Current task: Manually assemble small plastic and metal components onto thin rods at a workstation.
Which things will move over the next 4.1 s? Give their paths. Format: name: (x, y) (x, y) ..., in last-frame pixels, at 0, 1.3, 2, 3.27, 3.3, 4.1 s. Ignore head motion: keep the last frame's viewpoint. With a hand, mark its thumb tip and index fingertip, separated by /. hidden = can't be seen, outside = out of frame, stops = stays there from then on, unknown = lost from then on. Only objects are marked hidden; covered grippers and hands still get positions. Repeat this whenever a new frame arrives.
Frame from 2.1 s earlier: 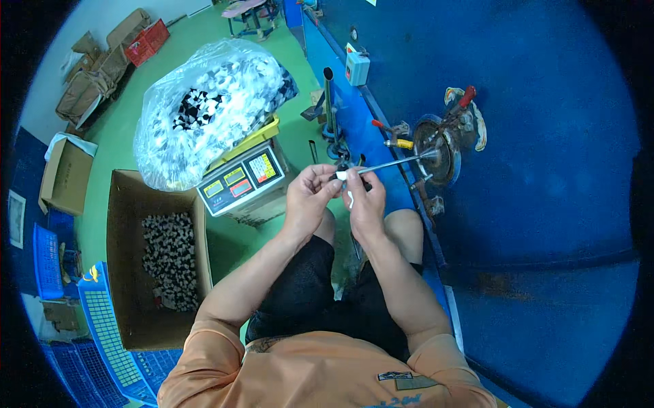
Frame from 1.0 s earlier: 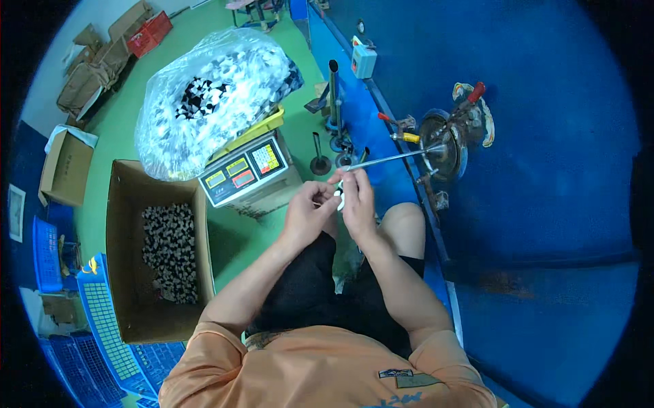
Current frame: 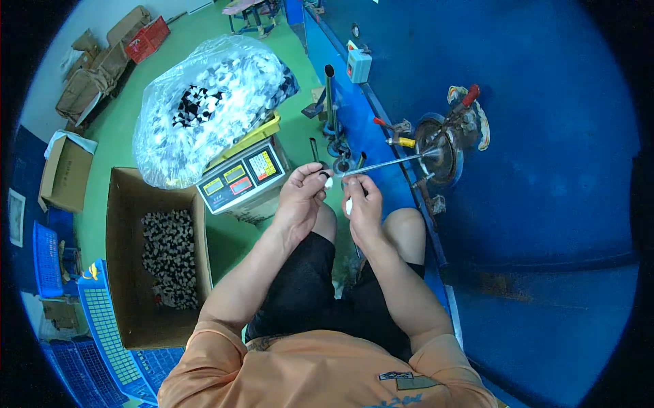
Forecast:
small black-and-white part: (327, 180) (344, 175) (168, 196) hidden hidden hidden
left hand: (319, 178)/(318, 169) (342, 181)/(341, 174) (213, 189)/(224, 185) (331, 183)/(327, 162) (332, 181)/(328, 160) (329, 183)/(328, 177)

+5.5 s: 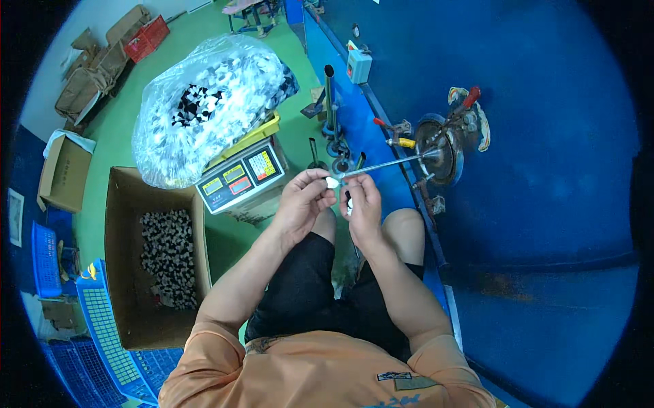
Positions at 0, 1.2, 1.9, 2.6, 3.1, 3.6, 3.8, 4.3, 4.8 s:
handful of small black-and-white parts: (349, 203) hidden (339, 203) (336, 206) (344, 209) (339, 216) (338, 218) (349, 215) (352, 204)
small black-and-white part: (332, 183) (343, 173) (170, 225) hidden hidden hidden hidden hidden hidden
small black-and-white part: hidden hidden hidden (330, 191) (316, 190) (329, 186) (327, 180) (335, 180) (345, 175)
left hand: (325, 183)/(328, 173) (341, 179)/(344, 173) (272, 195)/(274, 191) (327, 190)/(330, 184) (327, 190)/(317, 160) (323, 194)/(320, 170) (321, 190)/(325, 183) (328, 183)/(333, 183) (340, 181)/(342, 175)
right hand: (351, 182)/(347, 178) (355, 171)/(348, 172) (348, 180)/(330, 183) (338, 184)/(336, 188) (344, 185)/(342, 184) (334, 188)/(332, 186) (339, 187)/(337, 187) (352, 180)/(346, 182) (354, 171)/(348, 173)

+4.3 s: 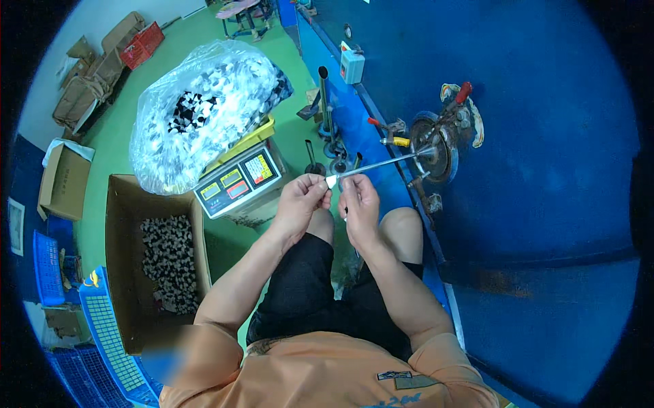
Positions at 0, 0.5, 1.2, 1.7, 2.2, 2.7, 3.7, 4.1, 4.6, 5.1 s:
small black-and-white part: (330, 182) (340, 176) (160, 216) hidden hidden hidden hidden hidden hidden hidden
small black-and-white part: hidden hidden hidden (327, 193) (326, 181) (336, 178) (172, 236) hidden hidden hidden
left hand: (324, 185)/(328, 184) (335, 182)/(337, 176) (207, 195)/(218, 194) (319, 196)/(319, 190) (317, 181)/(315, 177) (330, 179)/(328, 172) (231, 197)/(239, 195) (322, 201)/(322, 198) (325, 182)/(323, 177) (326, 181)/(324, 176)
right hand: (347, 181)/(342, 183) (349, 172)/(343, 174) (342, 182)/(331, 188) (344, 181)/(335, 184) (353, 179)/(342, 183) (345, 175)/(340, 175) (348, 180)/(320, 185) (347, 180)/(324, 180) (366, 177)/(340, 181) (366, 178)/(341, 181)

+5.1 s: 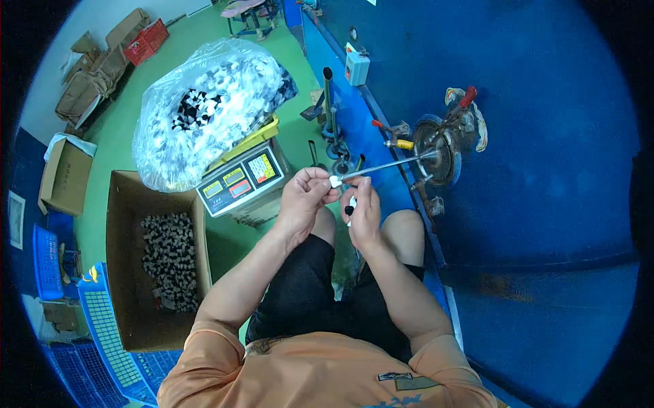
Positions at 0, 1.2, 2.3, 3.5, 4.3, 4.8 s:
right hand: (369, 179)/(345, 182) (367, 180)/(344, 182) (348, 175)/(344, 176) (357, 180)/(348, 183) (357, 181)/(347, 183) (351, 172)/(345, 173)

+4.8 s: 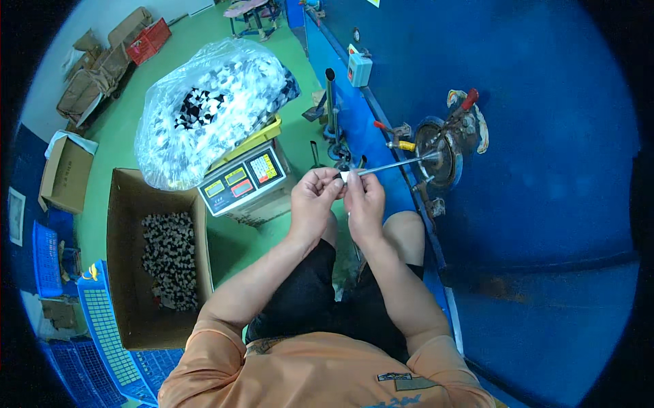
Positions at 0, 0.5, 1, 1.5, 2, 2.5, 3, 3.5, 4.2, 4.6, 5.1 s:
handful of small black-and-white parts: (348, 212) (343, 212) (337, 212) (342, 217) (347, 221) (349, 219) (346, 219) (343, 218) (337, 222) (340, 228) (347, 225)
small black-and-white part: hidden hidden hidden (329, 192) (331, 184) (340, 181) (346, 178) (329, 181) hidden hidden hidden
small black-and-white part: hidden hidden hidden hidden hidden hidden hidden hidden (337, 203) (329, 185) (331, 185)
left hand: (338, 182)/(337, 174) (334, 185)/(335, 177) (317, 210)/(318, 206) (324, 190)/(326, 184) (328, 189)/(327, 174) (334, 183)/(334, 166) (344, 185)/(345, 177) (324, 185)/(324, 179) (333, 208)/(335, 202) (327, 193)/(328, 189) (329, 190)/(333, 185)
right hand: (354, 174)/(348, 174) (347, 176)/(339, 177) (348, 186)/(332, 183) (337, 191)/(336, 188) (350, 186)/(347, 186) (352, 181)/(347, 179) (356, 174)/(352, 174) (348, 177)/(341, 180) (349, 182)/(335, 182) (337, 189)/(329, 192) (356, 184)/(345, 188)

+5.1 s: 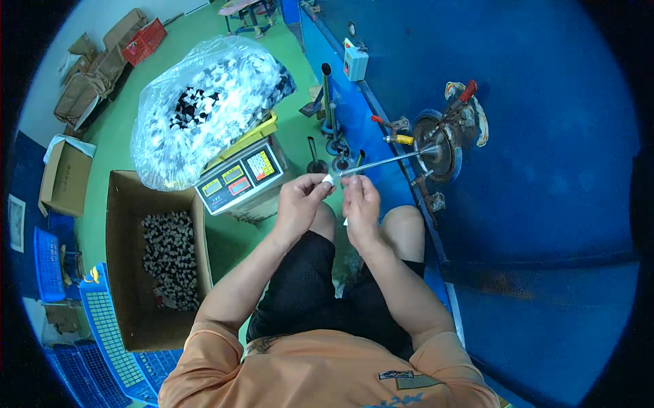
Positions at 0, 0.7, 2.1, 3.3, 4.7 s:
small black-and-white part: (328, 182) (342, 173) hidden hidden hidden
small black-and-white part: hidden hidden (328, 195) (338, 172) hidden
left hand: (327, 186)/(330, 181) (336, 183)/(335, 172) (321, 197)/(321, 190) (332, 179)/(332, 169) (325, 204)/(326, 200)
right hand: (354, 180)/(343, 184) (350, 172)/(345, 172) (342, 182)/(334, 185) (346, 178)/(340, 176) (343, 177)/(319, 179)

